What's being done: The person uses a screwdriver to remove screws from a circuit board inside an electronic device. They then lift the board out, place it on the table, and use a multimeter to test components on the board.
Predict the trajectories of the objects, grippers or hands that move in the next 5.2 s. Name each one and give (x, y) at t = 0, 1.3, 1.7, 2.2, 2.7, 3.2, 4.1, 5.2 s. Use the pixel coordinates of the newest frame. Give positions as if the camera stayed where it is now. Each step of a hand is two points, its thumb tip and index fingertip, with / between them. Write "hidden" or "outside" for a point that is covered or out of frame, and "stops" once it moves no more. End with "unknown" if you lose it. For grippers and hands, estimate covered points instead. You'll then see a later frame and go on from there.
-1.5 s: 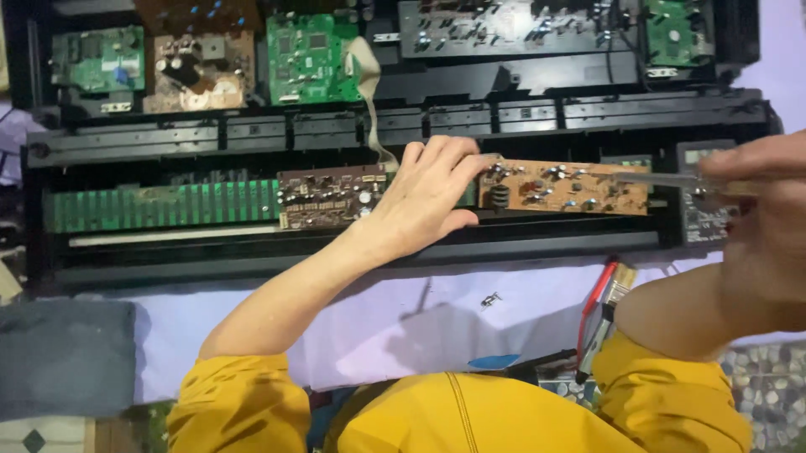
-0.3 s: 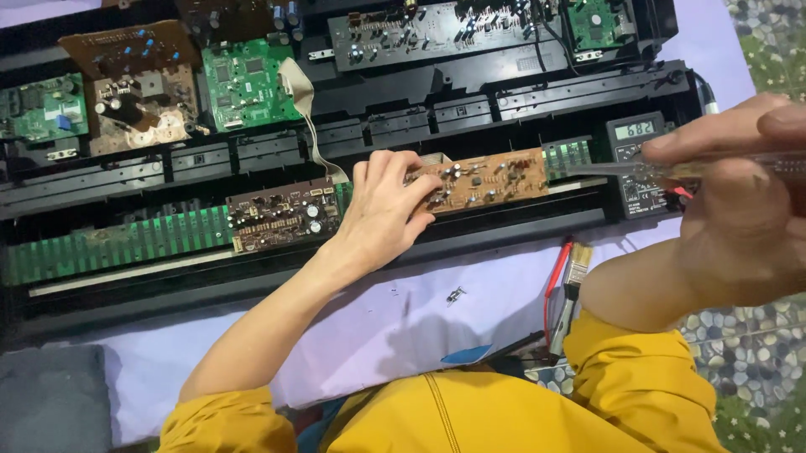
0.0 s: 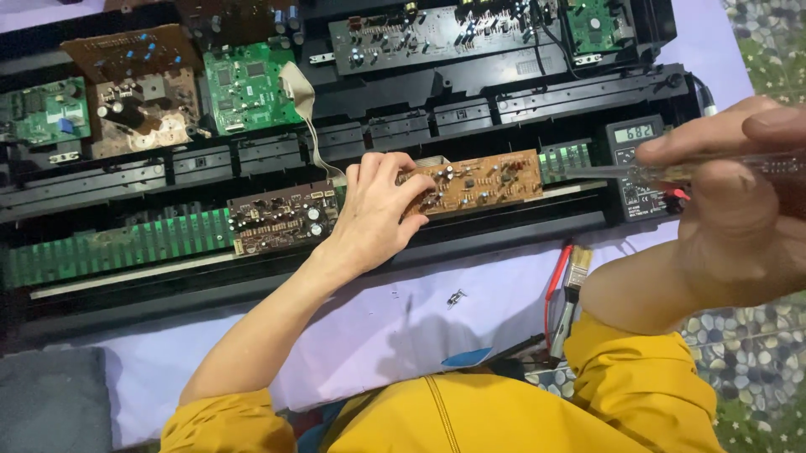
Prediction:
clear-handled screwdriver: (686, 171) (683, 171) (675, 169) (672, 170) (668, 149) (659, 90) (695, 120) (624, 126)
orange circuit board: (471, 184) (461, 188) (452, 182) stops
left hand: (421, 217)/(429, 186) (425, 229)/(428, 170) (444, 248)/(448, 255) (462, 294)/(449, 303) (454, 295)/(466, 292) (565, 165)/(579, 166) (549, 167)/(576, 143) (547, 165)/(570, 150)
right hand: (732, 161)/(750, 125) (754, 150)/(684, 144) (739, 181)/(681, 153) (754, 152)/(749, 116) (719, 123)/(748, 95) (684, 54)/(702, 52) (721, 79)/(733, 72) (633, 95)/(640, 87)

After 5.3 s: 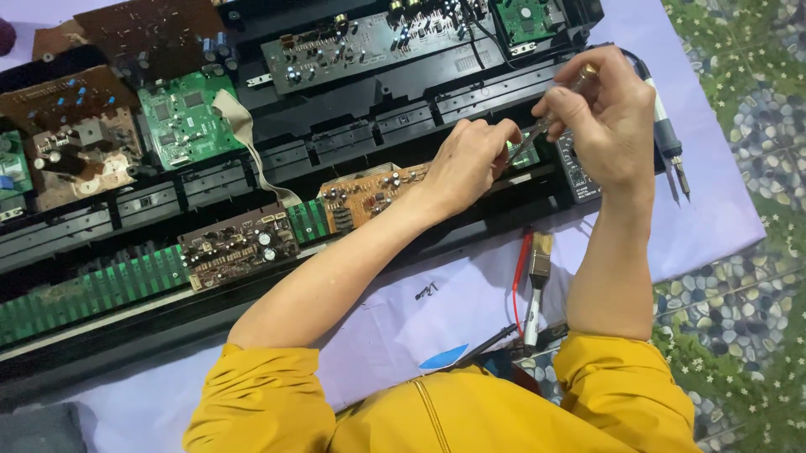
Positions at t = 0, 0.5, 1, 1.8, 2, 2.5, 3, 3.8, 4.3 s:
clear-handled screwdriver: (547, 118) (539, 126) (531, 128) (527, 131) (529, 128) (526, 130) (535, 119) (526, 140) (530, 134)
left hand: (489, 163)/(514, 146) (494, 159)/(512, 149) (495, 158)/(508, 151) (497, 154)/(503, 154) (490, 162)/(499, 154) (471, 140)/(496, 113) (447, 322)/(452, 314) (435, 303)/(442, 294) (434, 302)/(441, 295)
right hand: (554, 91)/(560, 82) (544, 110)/(538, 85) (537, 115)/(527, 98) (527, 112)/(526, 96) (515, 105)/(534, 87) (515, 100)/(528, 81) (533, 91)/(562, 77) (548, 133)/(532, 118) (546, 109)/(547, 105)

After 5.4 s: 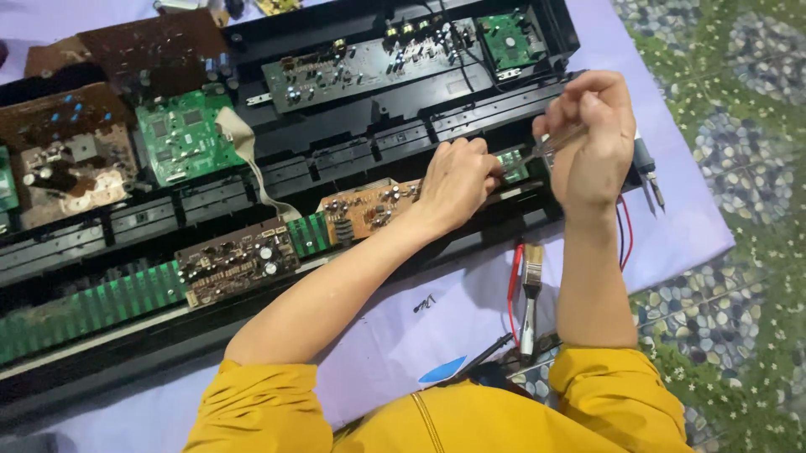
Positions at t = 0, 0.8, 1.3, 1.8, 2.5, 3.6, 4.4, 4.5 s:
clear-handled screwdriver: (549, 147) (532, 153) (522, 152) (528, 149) (512, 150) (602, 120) (572, 125) (568, 127)
left hand: (493, 177)/(497, 177) (495, 178)/(488, 182) (498, 184)/(512, 171) (481, 178)/(495, 187) (491, 176)/(490, 189) (513, 165)/(499, 162) (389, 313)/(395, 315) (389, 310)/(401, 309)
right hand: (583, 100)/(572, 94) (576, 105)/(526, 142) (556, 105)/(518, 134) (545, 124)/(549, 108) (534, 123)/(530, 102) (659, 108)/(661, 94) (612, 101)/(604, 92) (611, 102)/(601, 94)

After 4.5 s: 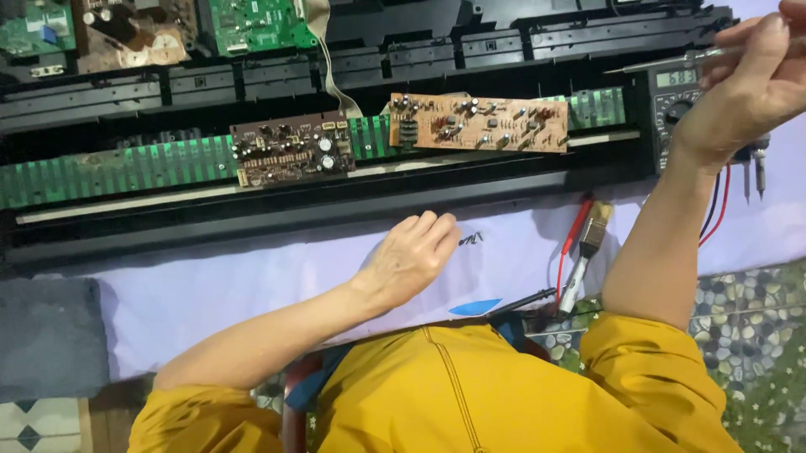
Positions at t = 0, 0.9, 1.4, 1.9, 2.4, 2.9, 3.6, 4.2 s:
clear-handled screwdriver: (705, 57) (715, 55) (719, 52) (738, 55) (732, 59) (732, 58) (688, 59) (723, 57)
left hand: (437, 232)/(450, 234) (484, 234)/(467, 244) (541, 131)/(567, 141) (604, 61)/(625, 57) (584, 86)/(597, 87) (583, 92)/(591, 97) (581, 94)/(599, 71) (589, 92)/(574, 102)
right hand: (779, 28)/(768, 16) (784, 16)/(787, 9) (784, 16)/(784, 13) outside outside outside (739, 22)/(740, 14) (794, 16)/(793, 15)

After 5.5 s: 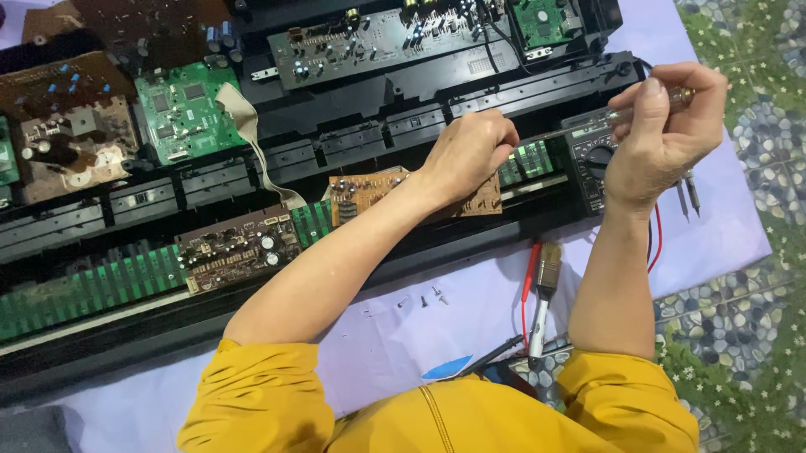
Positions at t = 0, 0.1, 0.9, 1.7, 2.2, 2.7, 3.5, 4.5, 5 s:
clear-handled screwdriver: (607, 118) (607, 118) (584, 121) (537, 110) (538, 119) (541, 120) (544, 122) (542, 118) (545, 115)
left hand: (505, 145)/(512, 148) (504, 142)/(511, 147) (506, 145)/(510, 149) (499, 148)/(505, 154) (494, 147)/(509, 155) (510, 152)/(510, 152) (499, 148)/(509, 155) (483, 281)/(496, 288) (428, 338)/(427, 332)
right hand: (656, 81)/(656, 79) (655, 80)/(656, 78) (616, 87)/(620, 80) (534, 91)/(532, 53) (542, 110)/(542, 47) (550, 94)/(553, 45) (559, 115)/(539, 85) (550, 93)/(550, 67) (554, 101)/(558, 56)

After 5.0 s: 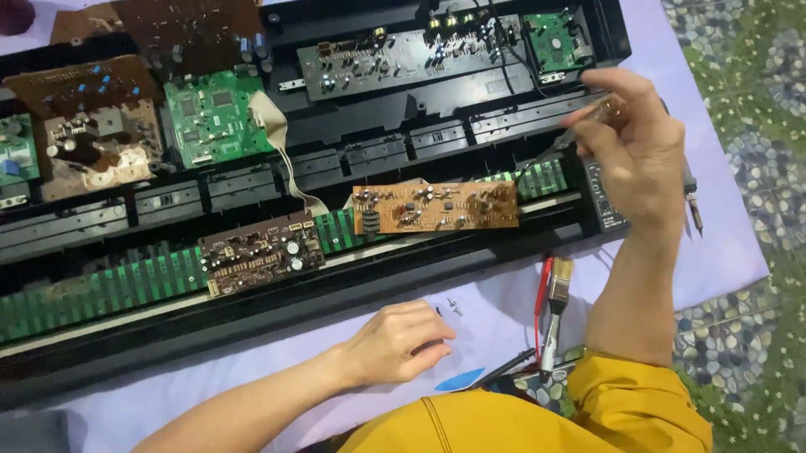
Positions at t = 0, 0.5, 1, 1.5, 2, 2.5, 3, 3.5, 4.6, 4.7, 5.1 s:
clear-handled screwdriver: (572, 135) (574, 138) (572, 141) (568, 141) (569, 136) (568, 134) (567, 136) (565, 136) (570, 136) (567, 135) (554, 142)
left hand: (449, 347)/(448, 340) (444, 336)/(447, 333) (441, 333)/(445, 331) stops
right hand: (580, 122)/(588, 81) (588, 128)/(580, 117) (593, 131)/(581, 113) (595, 136)/(580, 102) (597, 123)/(589, 85) (595, 99)/(594, 86) (586, 102)/(595, 108) (581, 96)/(591, 97) (595, 105)/(605, 101) (587, 103)/(600, 99) (572, 128)/(576, 113)

